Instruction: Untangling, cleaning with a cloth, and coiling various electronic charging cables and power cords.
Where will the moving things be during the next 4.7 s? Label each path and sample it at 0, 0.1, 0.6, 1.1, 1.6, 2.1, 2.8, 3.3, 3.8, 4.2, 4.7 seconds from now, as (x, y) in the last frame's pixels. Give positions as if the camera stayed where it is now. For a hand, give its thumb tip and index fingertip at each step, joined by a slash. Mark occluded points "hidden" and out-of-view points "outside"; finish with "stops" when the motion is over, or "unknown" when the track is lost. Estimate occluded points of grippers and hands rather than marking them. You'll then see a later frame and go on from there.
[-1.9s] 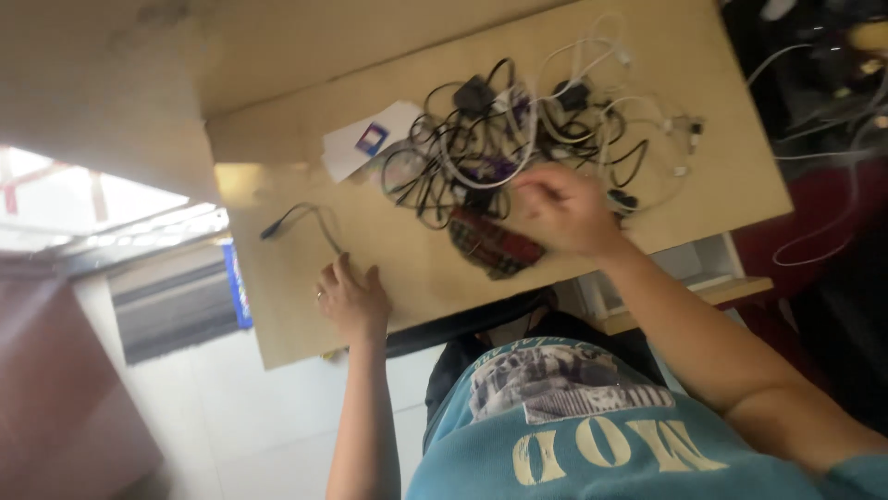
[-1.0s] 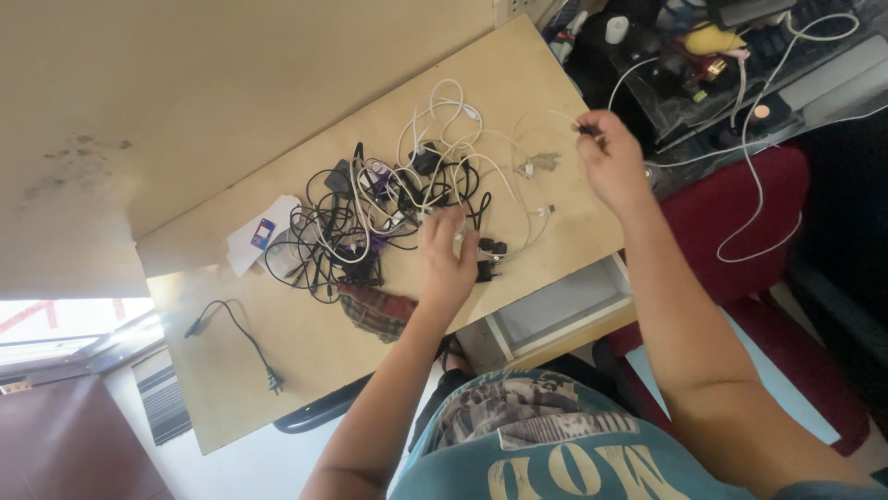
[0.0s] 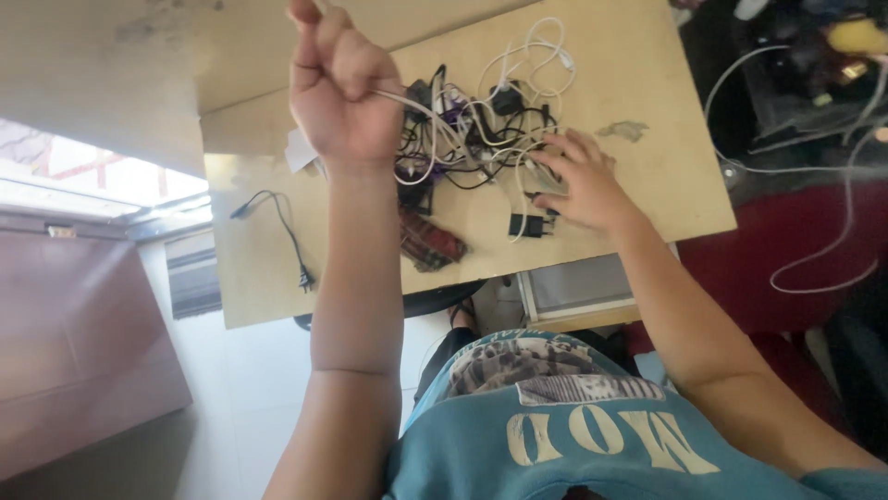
white USB cable: (430, 114) (388, 121) (338, 188) (369, 240) (415, 230) (448, 336) (458, 383) (439, 399) (374, 393) (362, 372) (359, 327)
red plaid cloth: (430, 242) (430, 242) (430, 242) (430, 242) (430, 242) (430, 242) (430, 242) (430, 242) (430, 242) (430, 242) (405, 217)
left hand: (298, 29)/(292, 17) (232, 45)/(223, 34) outside/(19, 208) (26, 262)/(43, 268) (104, 252)/(107, 262) (380, 242)/(404, 245) (408, 292)/(436, 281) (386, 323)/(409, 299) (320, 307)/(351, 298) (335, 290)/(358, 284) (351, 291)/(366, 289)
right hand: (544, 189)/(542, 148) (559, 189)/(554, 148) (642, 102)/(610, 83) (701, 122)/(682, 120) (730, 144)/(714, 135) (537, 242)/(524, 216) (495, 293)/(483, 262) (455, 316)/(447, 287) (391, 310)/(387, 279) (376, 308)/(372, 299) (440, 236)/(445, 221)

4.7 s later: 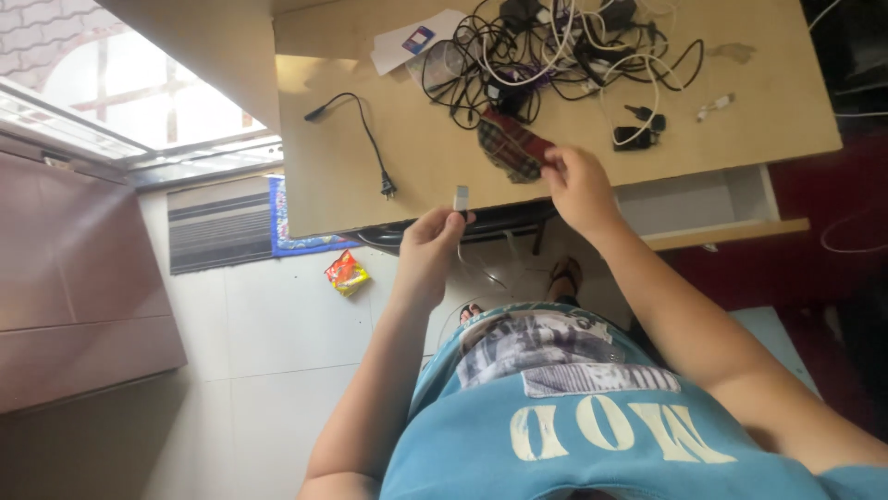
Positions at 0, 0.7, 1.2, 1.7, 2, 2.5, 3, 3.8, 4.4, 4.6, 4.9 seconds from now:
white USB cable: (463, 253) (472, 243) (483, 222) (470, 172) (423, 191) (460, 175) (458, 131) (471, 192) (458, 118) (466, 178) (469, 208)
red plaid cloth: (513, 144) (499, 196) (531, 200) (480, 240) (482, 260) (516, 216) (485, 204) (499, 257) (496, 216) (490, 246) (520, 283)
left hand: (454, 217)/(465, 218) (459, 200)/(459, 184) (468, 186)/(467, 169) (464, 180)/(468, 178) (375, 154)/(379, 148) (365, 149)/(387, 155) (460, 146)/(450, 137) (427, 140)/(432, 140) (470, 130)/(462, 119) (438, 145)/(441, 134) (406, 153)/(429, 143)
right hand: (533, 175)/(537, 161) (517, 159)/(498, 158) (560, 156)/(507, 162) (481, 205)/(464, 198) (489, 240)/(471, 237) (550, 190)/(510, 174) (487, 164)/(473, 159) (505, 231)/(491, 225) (499, 156)/(471, 149) (503, 198)/(473, 196) (530, 242)/(501, 256)

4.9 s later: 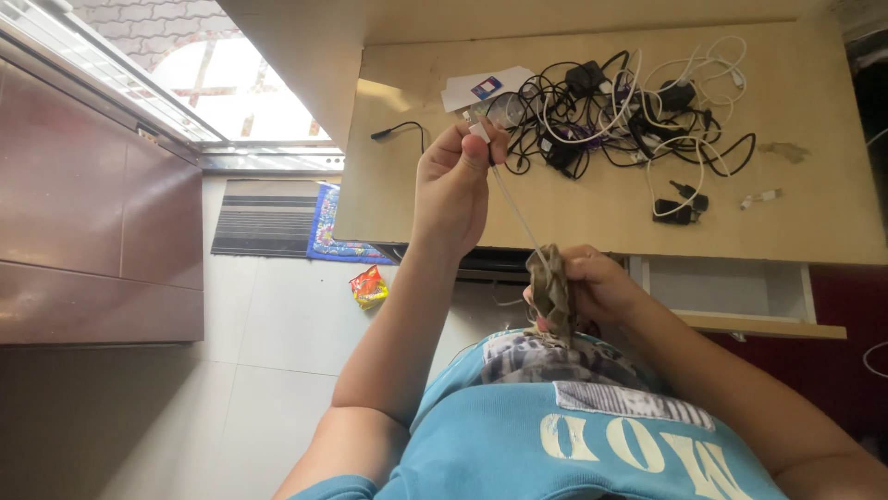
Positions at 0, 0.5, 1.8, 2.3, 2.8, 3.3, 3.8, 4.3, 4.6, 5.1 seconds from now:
white USB cable: (516, 211) (520, 147) (524, 183) (494, 182) (514, 193) (502, 176) (526, 155) (481, 188) (507, 154) (499, 176)
red plaid cloth: (551, 289) (543, 221) (534, 235) (538, 267) (547, 244) (537, 245) (535, 243) (535, 263) (536, 243) (552, 263)
left hand: (474, 144)/(495, 142) (525, 163)/(524, 135) (523, 163)/(514, 160) (454, 122)/(454, 112) (498, 173)/(508, 168) (485, 157)/(493, 162) (528, 174)/(532, 169) (436, 128)/(442, 140) (521, 169)/(524, 167) (412, 101)/(436, 96)
right hand: (564, 259)/(533, 267) (554, 159)/(521, 162) (548, 196)/(528, 192) (548, 235)/(533, 239) (554, 235)/(544, 229) (543, 218)/(527, 226) (549, 192)/(522, 188) (547, 225)/(518, 238) (542, 189)/(517, 191) (552, 227)/(537, 237)

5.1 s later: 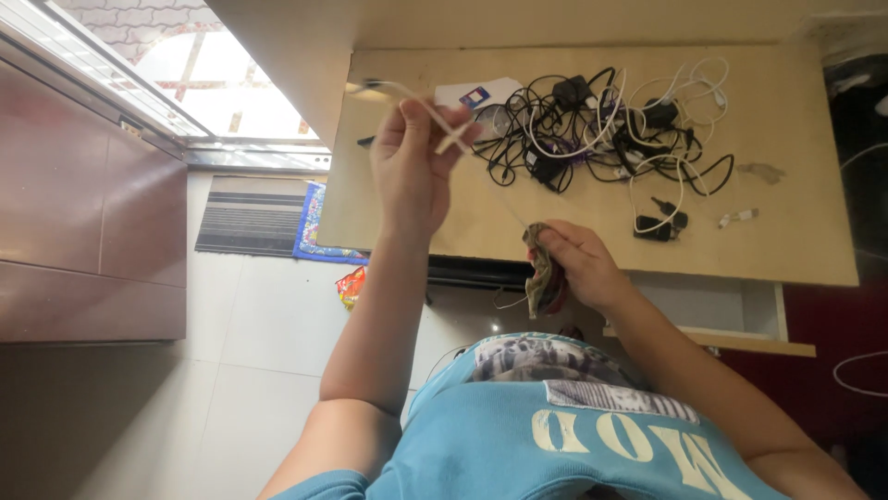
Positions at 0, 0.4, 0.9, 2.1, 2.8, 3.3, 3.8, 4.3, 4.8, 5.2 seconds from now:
white USB cable: (493, 183) (522, 201) (467, 173) (524, 197) (439, 131) (501, 193) (487, 193) (533, 222) (485, 204) (464, 73)
red plaid cloth: (542, 271) (544, 261) (552, 280) (584, 272) (527, 224) (518, 246) (566, 290) (547, 227) (636, 181) (515, 227)
left hand: (410, 106)/(434, 102) (506, 162)/(521, 157) (392, 94)/(406, 93) (417, 112)/(437, 113) (516, 134)/(528, 135) (464, 113)/(474, 120) (370, 70)/(379, 65) (446, 72)/(463, 72) (447, 77)/(462, 81) (481, 74)/(491, 79)
right hand: (544, 235)/(529, 244) (556, 215)/(528, 223) (550, 239)/(538, 256) (588, 227)/(573, 250) (538, 177)/(521, 168) (526, 222)/(518, 226) (573, 277)/(572, 276) (589, 190)/(529, 192) (679, 143)/(612, 131) (528, 203)/(516, 212)

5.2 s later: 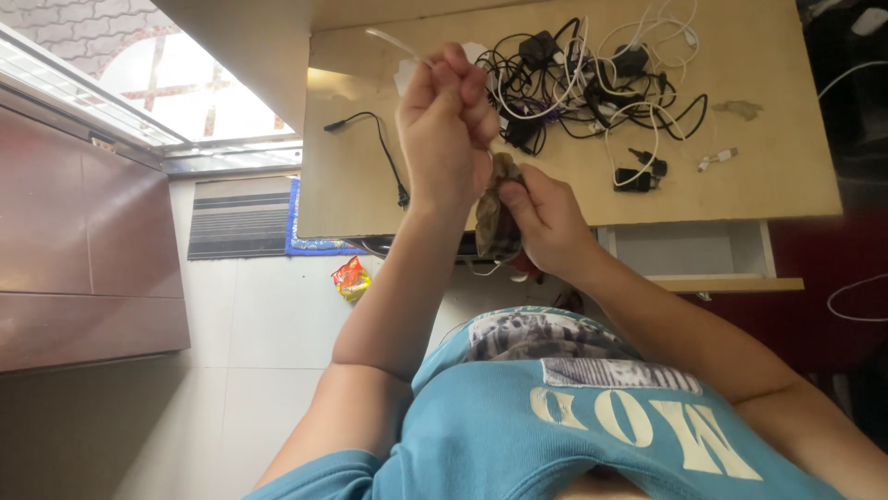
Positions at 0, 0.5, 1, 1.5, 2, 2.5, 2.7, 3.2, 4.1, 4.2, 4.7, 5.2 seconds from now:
white USB cable: (423, 58) (469, 176) (481, 194) (436, 120) (434, 121) (477, 183) (492, 184) (549, 195) (508, 190) (512, 193) (527, 211) (518, 210)
red plaid cloth: (497, 211) (561, 260) (594, 221) (563, 242) (520, 233) (582, 267) (593, 244) (685, 257) (646, 158) (582, 177) (596, 252) (567, 273)
left hand: (440, 57)/(452, 61) (308, 9)/(333, 3) (497, 130)/(517, 138) (469, 96)/(489, 113) (470, 85)/(498, 98) (328, 43)/(364, 60) (520, 159)/(530, 149) (482, 178)/(472, 179) (504, 182)/(507, 191) (516, 179)/(515, 193) (494, 208)/(491, 201) (517, 222)/(514, 219)
right hand: (507, 185)/(496, 195) (559, 240)/(547, 236) (592, 197)/(585, 207) (566, 193)/(538, 210) (526, 170)/(506, 176) (579, 239)/(570, 243) (591, 212)/(581, 216) (663, 215)/(643, 224) (708, 123)/(654, 97) (602, 156)/(575, 131) (582, 238)/(569, 239) (543, 230)/(521, 239)

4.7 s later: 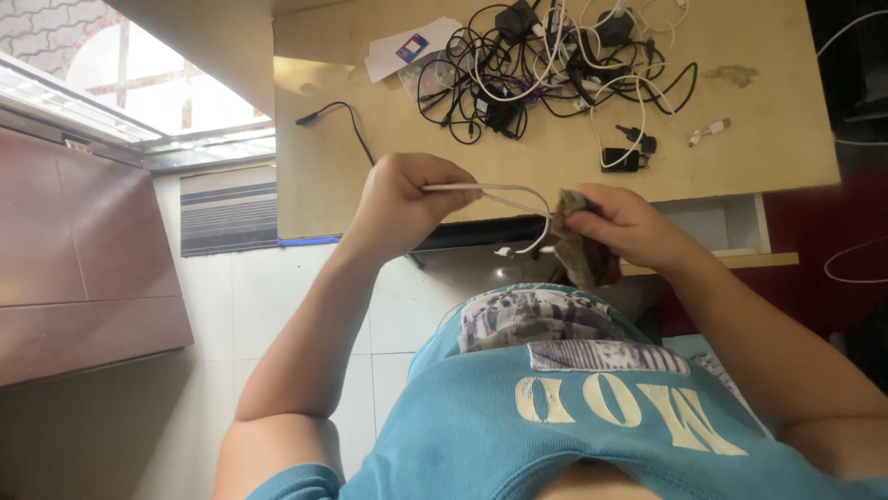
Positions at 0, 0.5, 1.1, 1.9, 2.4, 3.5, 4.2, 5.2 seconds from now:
white USB cable: (513, 199) (503, 198) (519, 222) (512, 211) (485, 172) (481, 185) (492, 361) (790, 292)
red plaid cloth: (583, 240) (552, 262) (594, 277) (609, 268) (580, 268) (542, 129) stops
left hand: (477, 198)/(474, 192) (502, 212)/(500, 209) (496, 222)/(496, 212) (444, 185)/(440, 179) (441, 175)/(440, 169) (459, 199)/(465, 179) (464, 234)/(477, 247) (698, 328)/(690, 346)
right hand: (572, 223)/(560, 225) (531, 218)/(509, 227) (574, 239)/(569, 257) (597, 240)/(586, 252) (565, 243)/(559, 259) (489, 187)/(478, 173) (598, 339)/(564, 293) outside/(864, 271)

